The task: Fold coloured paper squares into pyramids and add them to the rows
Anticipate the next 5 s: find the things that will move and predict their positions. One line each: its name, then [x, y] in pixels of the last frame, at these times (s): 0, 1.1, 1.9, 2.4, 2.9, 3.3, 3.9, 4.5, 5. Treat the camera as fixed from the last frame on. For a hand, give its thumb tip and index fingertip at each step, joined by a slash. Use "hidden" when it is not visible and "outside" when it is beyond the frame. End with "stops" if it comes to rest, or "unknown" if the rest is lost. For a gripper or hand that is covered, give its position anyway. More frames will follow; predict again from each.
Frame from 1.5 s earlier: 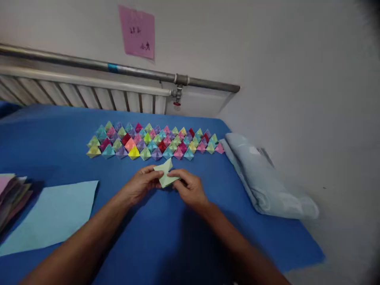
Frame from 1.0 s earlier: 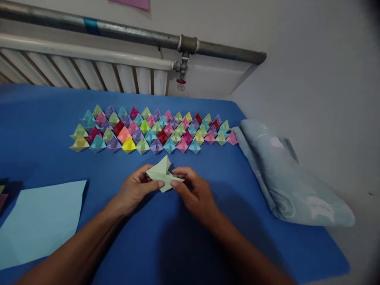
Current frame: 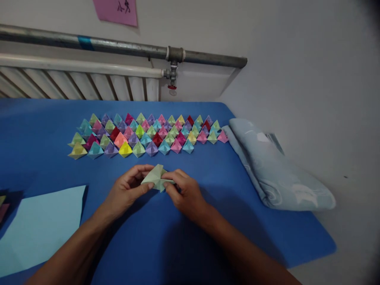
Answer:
left hand: [155, 182]/[155, 169] [151, 180]/[152, 172] [152, 178]/[149, 173] [151, 180]/[151, 171] [152, 183]/[152, 175] [149, 181]/[146, 179] [153, 186]/[154, 170] [155, 180]/[151, 180] [158, 187]/[159, 179]
right hand: [166, 183]/[158, 181] [163, 188]/[152, 181] [164, 185]/[155, 178] [163, 189]/[154, 185] [161, 193]/[153, 191] [163, 190]/[158, 186] [163, 185]/[161, 177] [160, 186]/[160, 180] [160, 184]/[159, 182]

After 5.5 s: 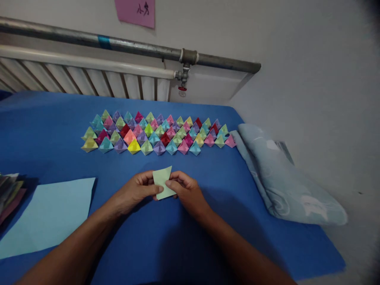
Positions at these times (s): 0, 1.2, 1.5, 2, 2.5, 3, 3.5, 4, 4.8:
left hand: [166, 189]/[168, 180] [166, 178]/[165, 182] [164, 175]/[164, 180] [164, 174]/[162, 179] [161, 173]/[156, 181] [162, 176]/[157, 168] [165, 180]/[160, 169] [169, 183]/[163, 187] [163, 177]/[161, 177]
right hand: [166, 182]/[166, 182] [167, 180]/[168, 184] [171, 176]/[166, 180] [168, 181]/[168, 183] [169, 184]/[164, 182] [172, 187]/[165, 182] [163, 184]/[170, 165] [167, 186]/[167, 171] [168, 182]/[172, 168]

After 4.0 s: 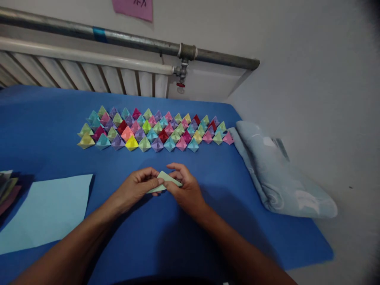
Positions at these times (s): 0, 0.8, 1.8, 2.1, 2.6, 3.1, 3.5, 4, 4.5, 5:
left hand: [167, 179]/[161, 183] [161, 172]/[159, 173] [162, 174]/[162, 174] [163, 174]/[162, 174] [162, 175]/[163, 175] [165, 176]/[162, 175] [164, 176]/[164, 175] [167, 173]/[161, 182] [167, 183]/[165, 179] [163, 180]/[164, 184]
right hand: [165, 181]/[165, 167] [166, 178]/[170, 164] [173, 173]/[172, 164] [172, 171]/[173, 164] [172, 173]/[173, 164] [171, 174]/[173, 165] [172, 175]/[173, 166] [174, 175]/[174, 165] [171, 177]/[171, 167] [169, 181]/[167, 169]

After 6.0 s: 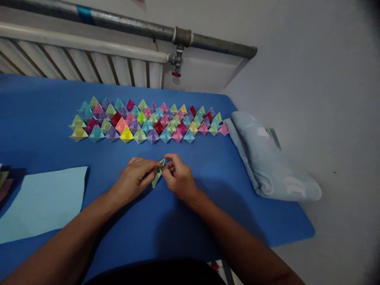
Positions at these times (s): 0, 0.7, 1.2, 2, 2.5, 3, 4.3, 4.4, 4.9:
light green folded origami paper: [158, 173] [158, 172] [159, 172] [159, 174] [161, 166] [160, 164] [156, 164] [157, 164] [160, 163]
left hand: [156, 170]/[162, 168] [154, 166]/[156, 165] [154, 166]/[156, 164] [154, 166]/[155, 166] [161, 174]/[159, 158] [155, 166]/[156, 155] [152, 163]/[143, 152] [152, 162]/[142, 157] [151, 161]/[148, 160]
right hand: [164, 168]/[161, 158] [165, 170]/[162, 155] [166, 169]/[163, 156] [165, 170]/[162, 156] [167, 166]/[165, 150] [162, 167]/[163, 148] stops

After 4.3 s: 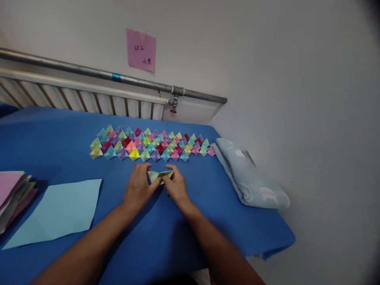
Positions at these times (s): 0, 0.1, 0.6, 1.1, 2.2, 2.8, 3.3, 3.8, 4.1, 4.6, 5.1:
light green folded origami paper: [160, 176] [161, 176] [163, 175] [162, 173] [160, 175] [161, 176] [155, 181] [153, 177] [152, 177] [156, 172] [157, 177]
left hand: [157, 175]/[152, 165] [158, 174]/[151, 168] [157, 172]/[154, 172] [155, 175]/[156, 176] [155, 174]/[156, 173] [155, 169]/[155, 173] [157, 168]/[153, 175] [154, 168]/[150, 174] [153, 166]/[148, 174] [157, 167]/[152, 178] [160, 172]/[152, 182]
right hand: [164, 176]/[163, 166] [164, 176]/[164, 166] [164, 175]/[164, 165] [162, 174]/[163, 164] [165, 175]/[158, 170] [167, 175]/[162, 172] [163, 179]/[160, 173] [150, 183]/[152, 189] [150, 183]/[153, 188] [152, 180]/[154, 185] [160, 172]/[159, 177]

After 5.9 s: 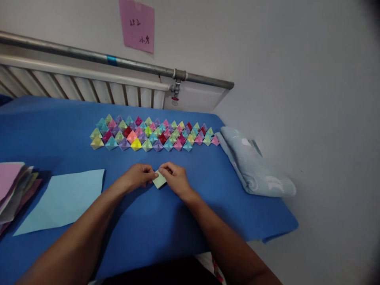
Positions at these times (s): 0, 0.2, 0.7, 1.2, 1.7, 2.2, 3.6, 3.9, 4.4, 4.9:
left hand: [162, 175]/[153, 180] [156, 179]/[147, 182] [151, 183]/[155, 186] [150, 186]/[155, 182] [150, 183]/[154, 183] [152, 181]/[152, 181] [152, 176]/[147, 178] [147, 174]/[146, 175] [149, 190]/[158, 184] [154, 181]/[158, 179]
right hand: [160, 169]/[159, 171] [156, 173]/[154, 176] [156, 174]/[155, 176] [162, 181]/[157, 181] [162, 185]/[159, 185] [163, 182]/[162, 185] [165, 179]/[164, 180] [165, 179]/[164, 180] [166, 181]/[165, 180] [172, 175]/[173, 171]

